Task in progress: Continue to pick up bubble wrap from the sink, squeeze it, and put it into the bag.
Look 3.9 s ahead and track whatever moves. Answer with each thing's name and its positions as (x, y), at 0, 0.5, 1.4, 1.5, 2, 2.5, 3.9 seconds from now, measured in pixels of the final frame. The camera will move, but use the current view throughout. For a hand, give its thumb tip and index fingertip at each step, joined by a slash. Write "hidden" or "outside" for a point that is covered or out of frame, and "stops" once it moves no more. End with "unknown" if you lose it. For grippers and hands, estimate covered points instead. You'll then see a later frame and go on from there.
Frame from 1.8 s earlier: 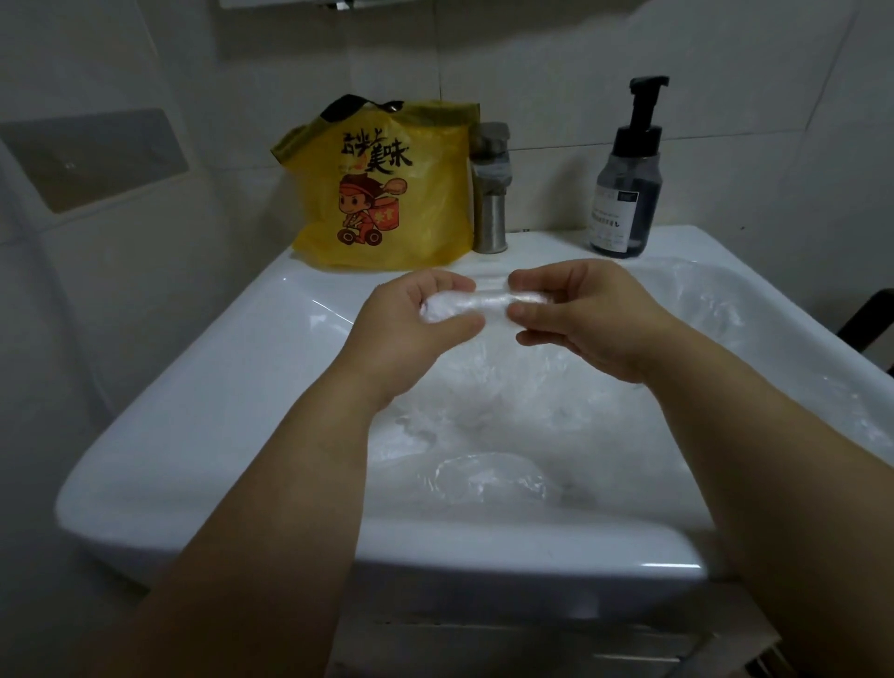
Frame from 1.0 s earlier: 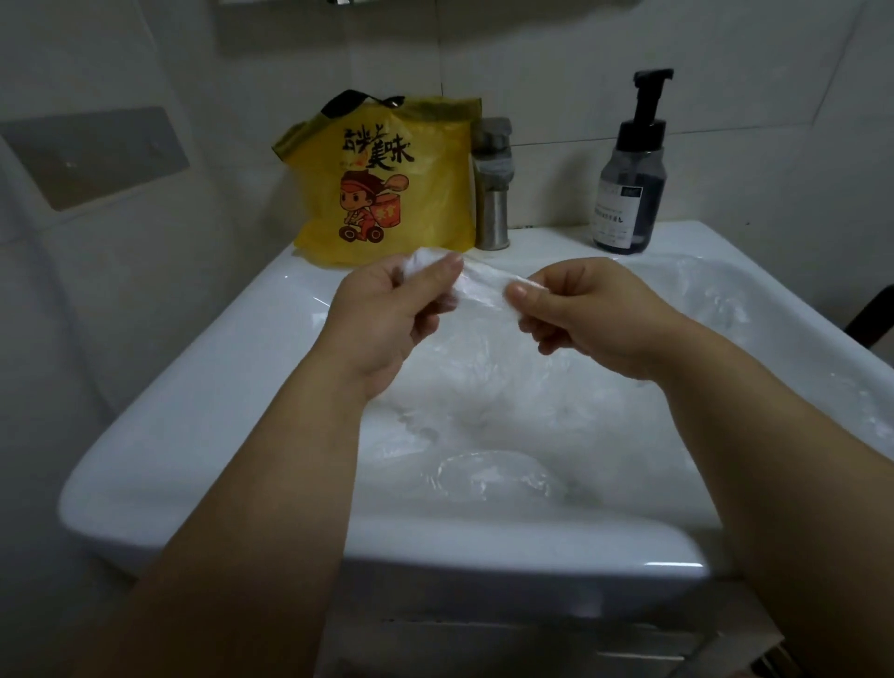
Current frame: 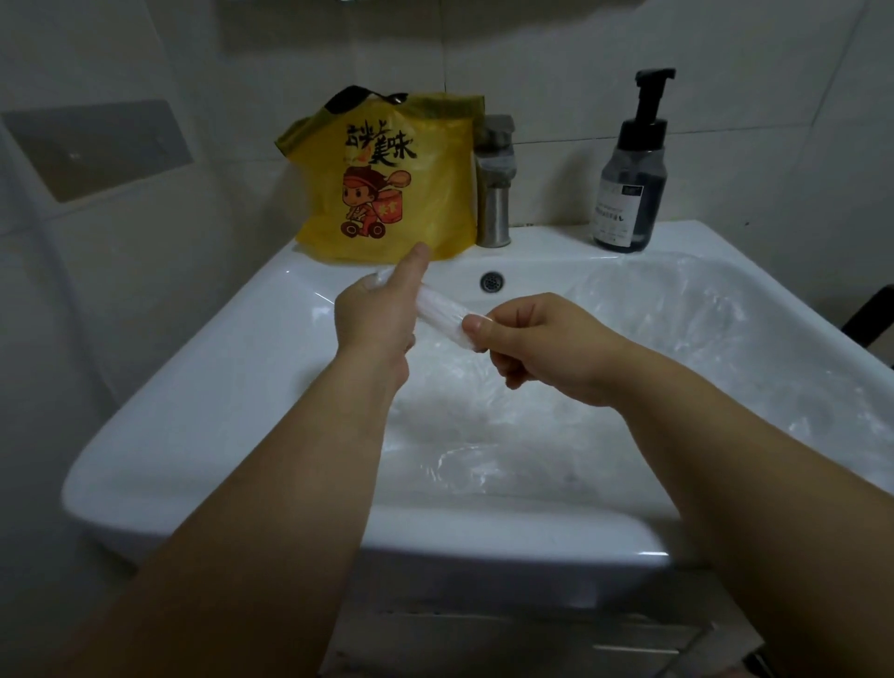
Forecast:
clear plastic wrap piece: (436, 309) (460, 296) (335, 45) (336, 63) hidden hidden hidden
left hand: (424, 242)/(414, 280) (441, 241)/(433, 281) (298, 28)/(300, 24) (303, 41)/(298, 32) (325, 135)/(341, 155) (334, 97)/(366, 92) (506, 278)/(490, 265)
right hand: (461, 315)/(471, 350) (492, 300)/(497, 333) (416, 20)/(423, 35) (402, 44)/(408, 43) (379, 92)/(386, 90) (410, 102)/(405, 100) (540, 234)/(519, 250)

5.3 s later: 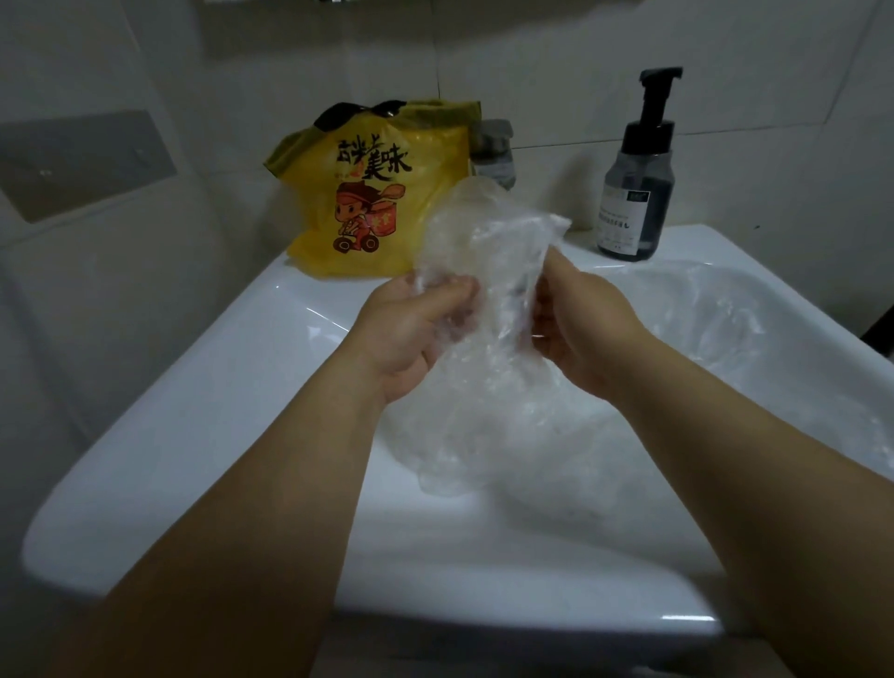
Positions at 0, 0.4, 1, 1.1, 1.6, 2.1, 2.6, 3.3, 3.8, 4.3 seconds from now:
clear plastic wrap piece: (492, 280) (477, 283) (515, 286) (517, 278) (487, 299) (467, 318) (490, 282) (497, 274) (495, 277) (496, 308)
left hand: (472, 288)/(469, 283) (490, 285)/(482, 283) (456, 272)/(458, 287) (456, 269)/(467, 282) (438, 248)/(397, 243) (380, 227)/(398, 245) (452, 271)/(461, 280) (466, 288)/(453, 293) (454, 267)/(462, 264) (461, 270)/(472, 288)
right hand: (524, 245)/(495, 289) (500, 262)/(493, 272) (600, 204)/(557, 234) (555, 210)/(547, 218) (514, 292)/(518, 245) (523, 307)/(505, 242) (517, 270)/(536, 233) (528, 292)/(572, 220) (538, 287)/(569, 232) (534, 268)/(541, 219)

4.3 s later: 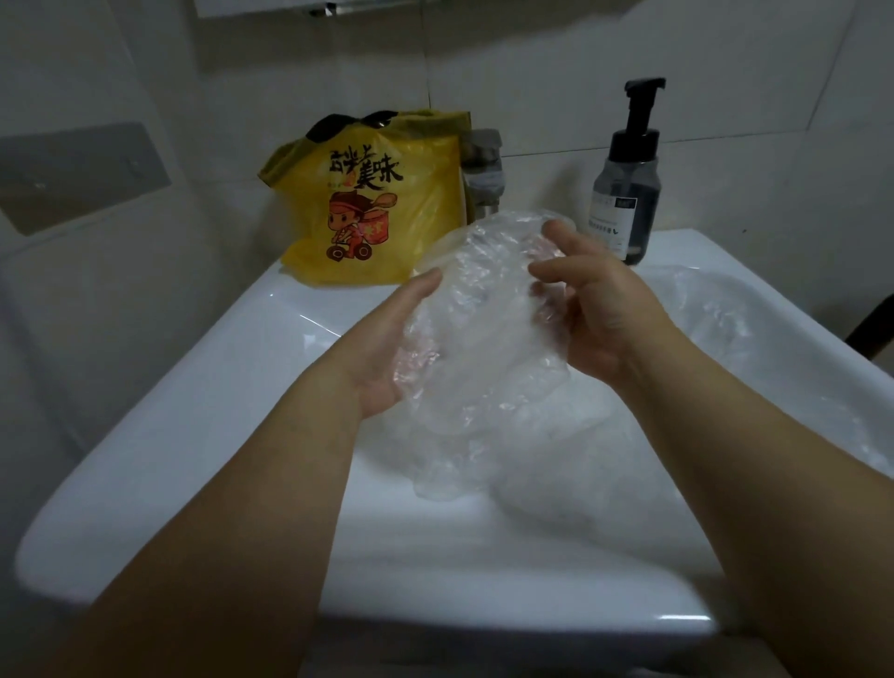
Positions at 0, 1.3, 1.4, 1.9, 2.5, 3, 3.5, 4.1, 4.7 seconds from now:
clear plastic wrap piece: (486, 315) (481, 350) (476, 349) (487, 322) (481, 348) (506, 331) (477, 294) (509, 278) (518, 285)
left hand: (451, 278)/(463, 295) (408, 328)/(398, 297) (407, 329)/(388, 292) (395, 299)/(401, 305) (416, 297)/(346, 241) (482, 393)/(470, 378) (488, 357)/(477, 322) (495, 357)/(494, 332) (501, 388)/(500, 375)
right hand: (523, 275)/(530, 227) (546, 304)/(540, 281) (534, 312)/(534, 284) (553, 288)/(553, 291) (536, 275)/(533, 279) (558, 224)/(521, 255) (513, 280)/(497, 282) (523, 269)/(514, 255) (510, 259)/(477, 275)

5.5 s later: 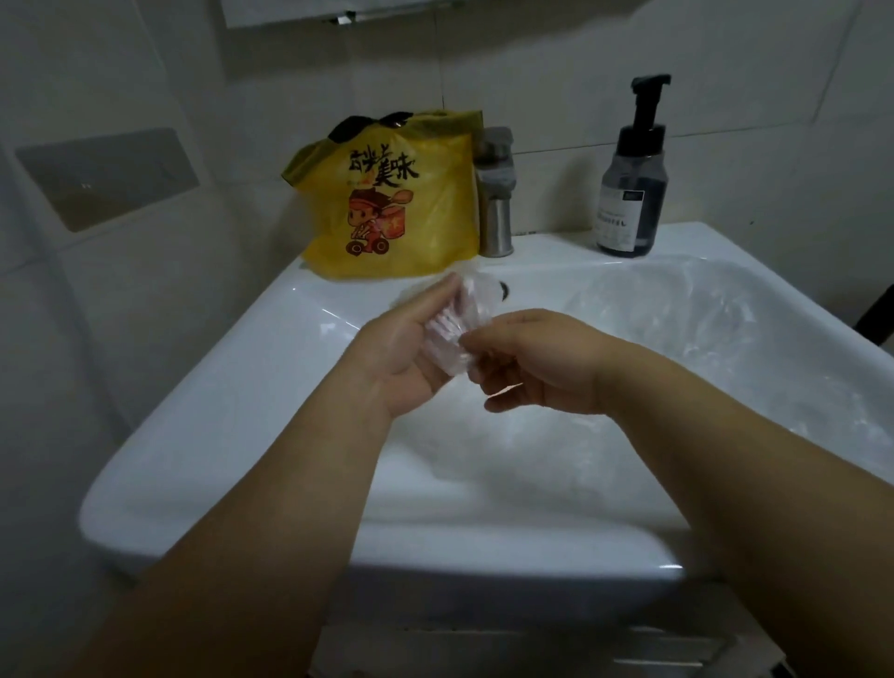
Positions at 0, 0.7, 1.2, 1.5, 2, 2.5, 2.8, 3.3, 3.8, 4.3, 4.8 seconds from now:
clear plastic wrap piece: (458, 319) (448, 315) (460, 319) (488, 327) (497, 352) (463, 296) (476, 306) (484, 305) (485, 332) (483, 330) (484, 310)
left hand: (462, 279)/(483, 293) (412, 317)/(406, 316) (434, 352)/(455, 311) (475, 351)/(504, 310) (500, 329)/(504, 319) (441, 277)/(452, 275) (451, 248)/(467, 279) (459, 310)/(469, 291) (446, 337)/(466, 321) (474, 343)/(473, 319) (466, 310)/(462, 305)
right hand: (455, 342)/(462, 357) (514, 367)/(490, 243) (462, 323)/(459, 313) (464, 325)/(506, 268) (462, 357)/(502, 271) (473, 313)/(461, 312) (495, 309)/(482, 298) (511, 311)/(486, 292) (527, 257)/(493, 302) (493, 347)/(487, 293) (505, 309)/(505, 314)

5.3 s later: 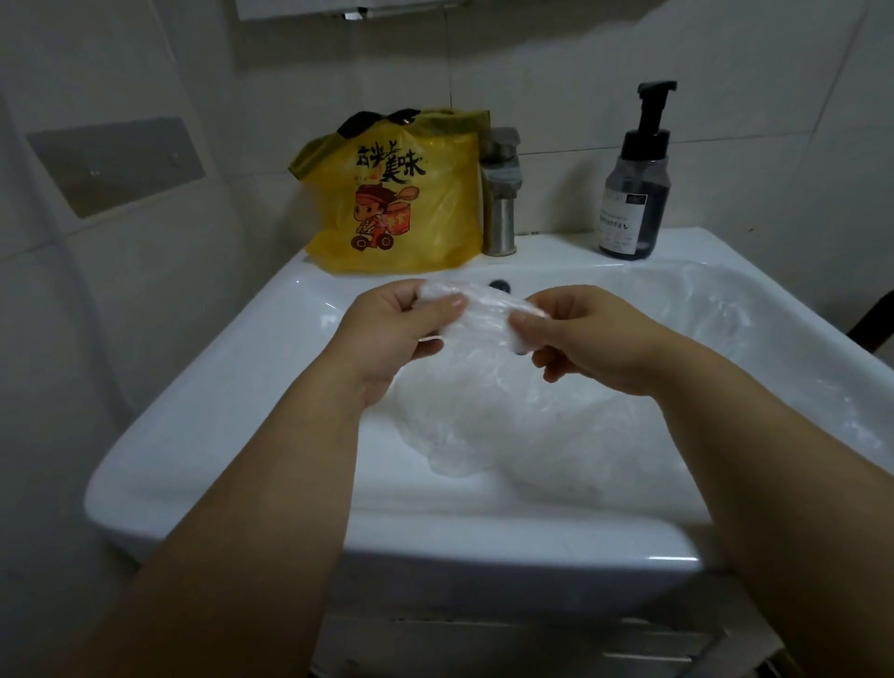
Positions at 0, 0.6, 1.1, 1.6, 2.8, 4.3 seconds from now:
clear plastic wrap piece: (482, 315) (454, 276) (452, 305) (491, 316) (478, 292) (357, 93)
left hand: (463, 300)/(467, 296) (526, 279)/(525, 310) (435, 252)/(462, 281) (465, 312)/(469, 317) (458, 280)/(449, 273) (292, 86)/(301, 79)
right hand: (508, 311)/(501, 329) (483, 304)/(470, 328) (476, 319)/(468, 331) (519, 304)/(508, 308) (510, 303)/(504, 308) (403, 68)/(419, 63)

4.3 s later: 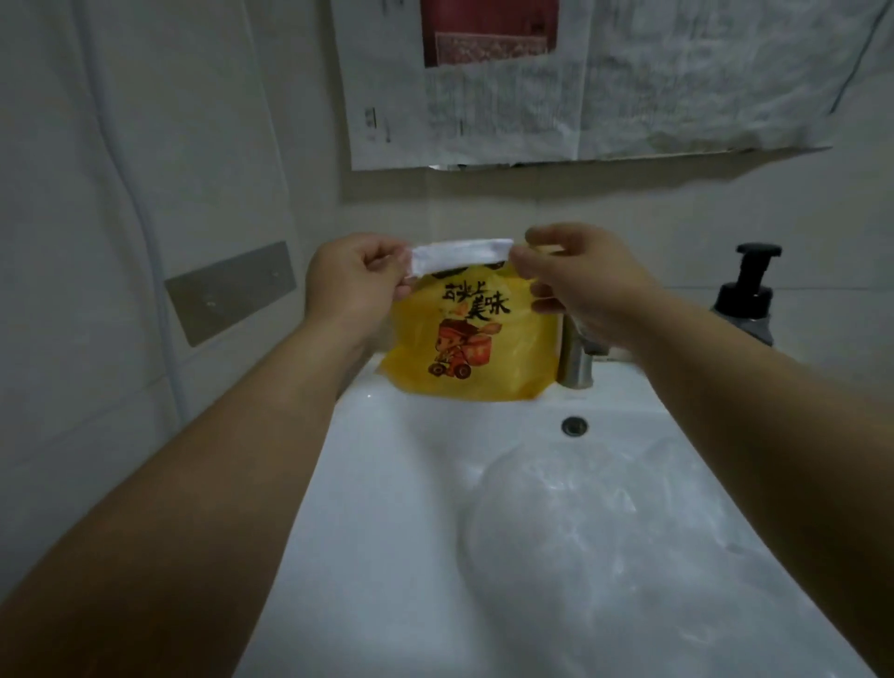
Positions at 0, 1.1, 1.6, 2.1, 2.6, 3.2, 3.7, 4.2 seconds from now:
clear plastic wrap piece: hidden hidden hidden (566, 473) (575, 444) (578, 446) (573, 484) (544, 485)
left hand: (400, 248)/(410, 244) (425, 219)/(437, 217) (573, 519)/(536, 450) (576, 441)/(566, 435) (562, 434)/(547, 403) (559, 410)/(546, 428) (579, 454)/(584, 437) (551, 417)/(567, 425)
right hand: (507, 241)/(518, 227) (505, 238)/(506, 228) (589, 425)/(580, 420) (567, 490)/(568, 457) (598, 428)/(599, 398) (608, 419)/(598, 405) (595, 408)/(587, 387) (577, 451)/(596, 371)

